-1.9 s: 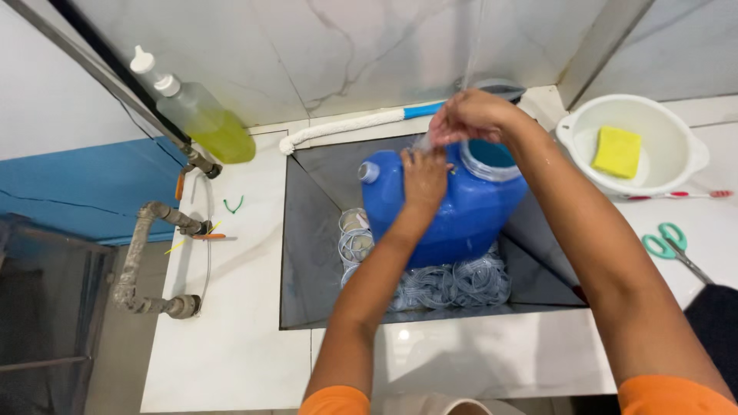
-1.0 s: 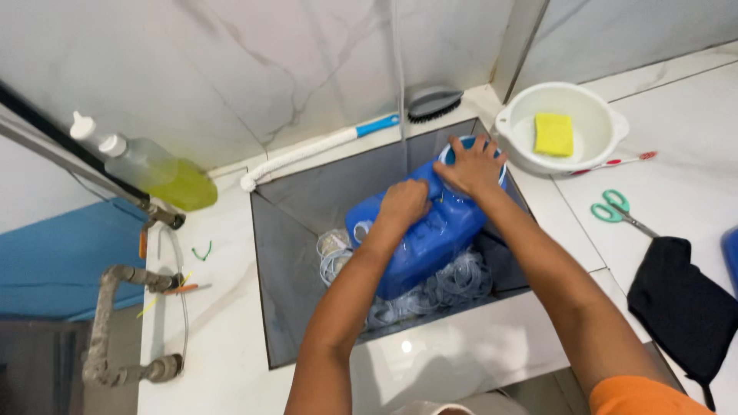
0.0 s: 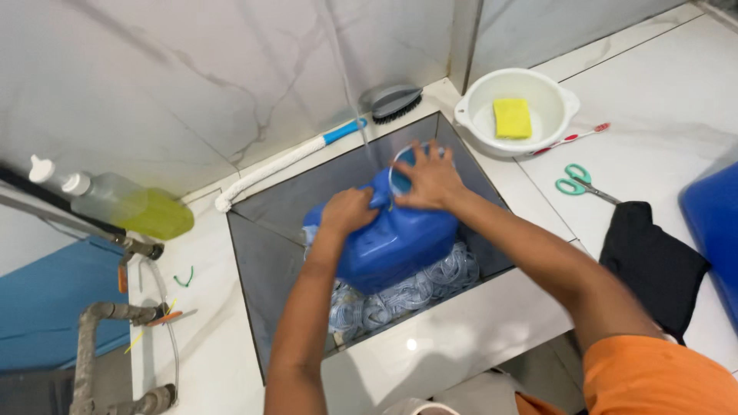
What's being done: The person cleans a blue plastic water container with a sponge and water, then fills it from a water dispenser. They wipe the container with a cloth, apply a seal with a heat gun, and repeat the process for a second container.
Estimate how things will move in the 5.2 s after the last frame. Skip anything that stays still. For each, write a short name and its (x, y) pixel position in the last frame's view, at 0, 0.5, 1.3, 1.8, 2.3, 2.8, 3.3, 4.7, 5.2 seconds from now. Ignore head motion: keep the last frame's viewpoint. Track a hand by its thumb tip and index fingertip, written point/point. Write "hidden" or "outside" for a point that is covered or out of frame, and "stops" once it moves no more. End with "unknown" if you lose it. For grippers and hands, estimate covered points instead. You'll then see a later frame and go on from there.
blue water container marked LR: (386, 236) (394, 235) (395, 244) (396, 240) (382, 234) (382, 229) (379, 237) (389, 233) (400, 225)
round blue lid: (417, 171) (430, 156) (367, 149) (341, 164) (346, 153) (554, 198) (571, 192) stops
left hand: (376, 208)/(369, 200) (403, 204)/(400, 200) (386, 235)/(379, 225) (396, 226)/(379, 214) (372, 187)/(354, 177) (372, 192)/(351, 197) (358, 204)/(342, 201) (370, 202)/(344, 198) (377, 180)/(356, 185)
right hand: (396, 201)/(390, 162) (397, 172)/(418, 127) (383, 129)/(372, 123) (354, 134)/(356, 131) (375, 146)/(360, 120) (579, 187)/(579, 180) (343, 133)/(339, 142) (364, 127)/(358, 122) (575, 249)/(568, 242)

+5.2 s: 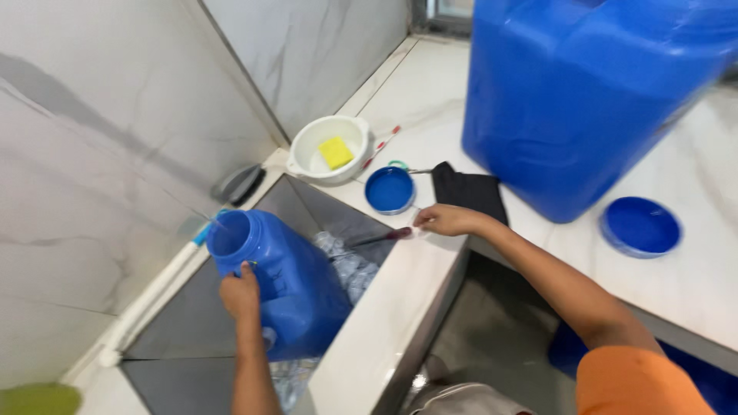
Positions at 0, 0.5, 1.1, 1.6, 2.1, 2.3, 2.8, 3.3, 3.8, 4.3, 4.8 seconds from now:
blue water container marked LR: (283, 282) (329, 289) (341, 286) stops
round dark blue lid: (640, 227) (640, 227) (617, 228) (531, 234) (472, 250) (471, 225) outside outside outside outside outside
left hand: (246, 257)/(232, 271) (337, 263)/(322, 262) (566, 212)/(575, 223) (478, 227)/(512, 219) (426, 256)/(452, 236) (426, 229)/(450, 212) outside outside outside outside outside
right hand: (419, 226)/(415, 223) (578, 232)/(567, 228) (637, 225)/(627, 210) (605, 123)/(607, 110) (573, 94)/(577, 80) (571, 95)/(580, 67) (565, 102)/(572, 73) (595, 124)/(606, 82) (593, 131)/(613, 89) (571, 107)/(579, 79) (571, 106)/(580, 75)

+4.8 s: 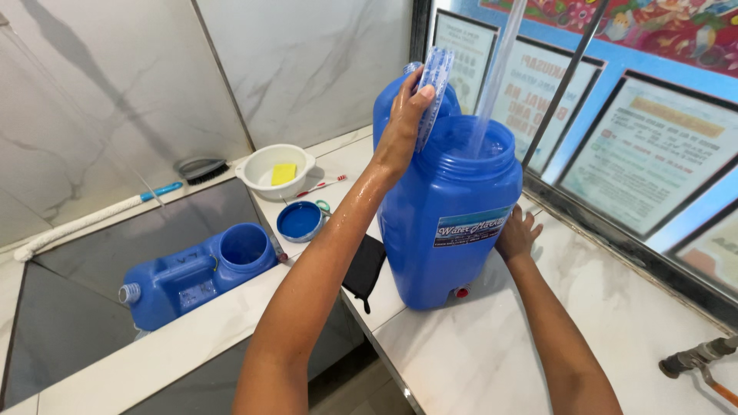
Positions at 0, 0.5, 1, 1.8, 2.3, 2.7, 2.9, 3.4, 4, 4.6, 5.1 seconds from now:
blue water container with printed label: (446, 202) (446, 202) (446, 202) (446, 202) (446, 202) (446, 202) (446, 202) (433, 208) (475, 286) (458, 352) outside
round dark blue lid: (434, 97) (433, 98) (436, 100) (465, 147) (474, 144) (471, 148) (477, 154) (472, 170) (476, 193) (466, 383) outside
left hand: (426, 92)/(418, 66) (427, 91)/(421, 68) (432, 97)/(420, 71) (514, 161)/(482, 133) (512, 173)/(477, 133) (482, 186)/(480, 141) (472, 157)/(486, 127) (440, 126)/(458, 115) (523, 136)/(522, 123) (502, 291)/(487, 278) outside
right hand: (486, 218)/(504, 195) (507, 252)/(523, 217) (503, 260)/(525, 234) (502, 128)/(476, 116) (496, 119)/(473, 112) (508, 136)/(490, 120) (526, 143)/(518, 123) (496, 282)/(474, 267) (486, 337)/(461, 320) outside outside

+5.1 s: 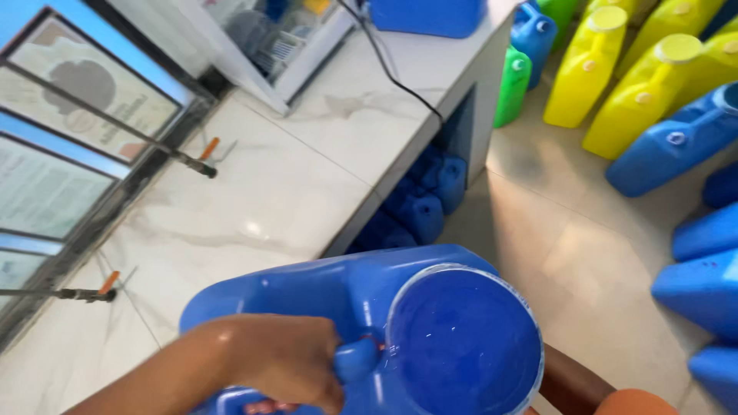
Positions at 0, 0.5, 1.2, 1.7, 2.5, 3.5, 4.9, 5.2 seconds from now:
blue water container with printed label: (357, 329) (454, 341) (418, 354) (506, 217) hidden hidden hidden hidden
round dark blue lid: (464, 342) (479, 367) (429, 337) (518, 191) hidden hidden hidden hidden
left hand: (320, 411)/(286, 406) (454, 388)/(443, 389) (434, 363)/(433, 369) (523, 214)/(518, 219) (397, 262)/(396, 255) outside outside outside
right hand: (457, 296)/(437, 300) (475, 269)/(472, 271) (674, 359)/(671, 370) (675, 299)/(669, 309) (493, 202)/(490, 206) outside outside outside

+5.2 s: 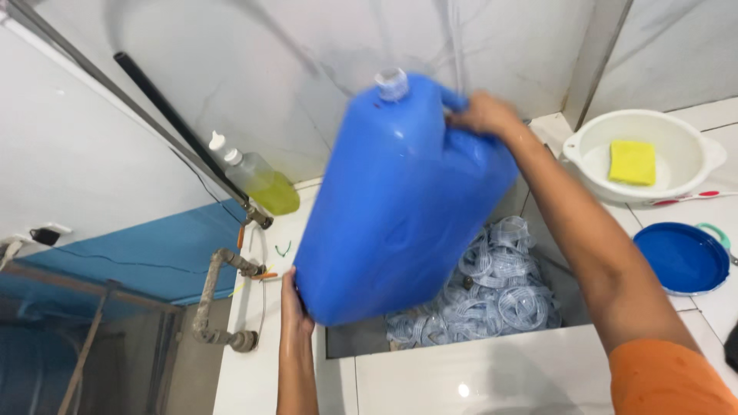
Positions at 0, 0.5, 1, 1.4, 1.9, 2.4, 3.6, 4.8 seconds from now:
blue water container marked LR: (398, 202) (447, 187) (460, 156) (453, 226) (474, 287) (454, 288) (425, 282) (354, 250)
left hand: (281, 263)/(297, 256) (403, 88)/(378, 70) (396, 16)/(404, 10) (439, 167)/(433, 160) (485, 285)/(483, 280) (479, 346)/(476, 348) (412, 295)/(400, 292) (293, 272)/(277, 297)
right hand: (451, 119)/(465, 116) (476, 200)/(460, 204) (525, 181)/(514, 179) (480, 171)/(494, 140) (526, 257)/(518, 267) (496, 295)/(494, 286) (493, 230)/(471, 225) (439, 170)/(439, 178)

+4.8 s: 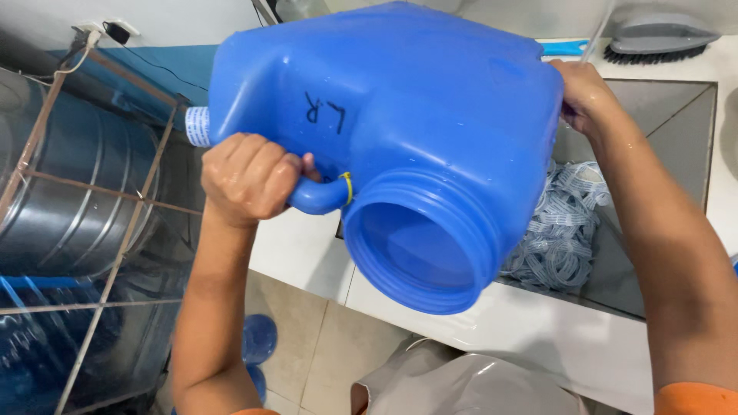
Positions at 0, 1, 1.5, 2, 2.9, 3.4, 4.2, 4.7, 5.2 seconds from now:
blue water container marked LR: (386, 144) (530, 174) (533, 168) (557, 234) (538, 213) (505, 202) (538, 207) (548, 203) (536, 187)
yellow sponge: outside outside outside outside outside outside (571, 69) (592, 43) (581, 52)
left hand: (307, 148)/(284, 171) (545, 152)/(521, 138) (550, 141)/(525, 130) (542, 255)/(535, 249) (520, 242)/(514, 236) (491, 219)/(482, 204) (526, 217)/(516, 202) (536, 211)/(530, 194) (530, 194)/(521, 175)
right hand: (544, 67)/(539, 79) (518, 95)/(534, 110) (549, 98)/(552, 115) (573, 226)/(570, 239) (565, 219)/(558, 219) outside (566, 56)/(556, 64) (581, 20)/(586, 21) (585, 49)/(563, 29)

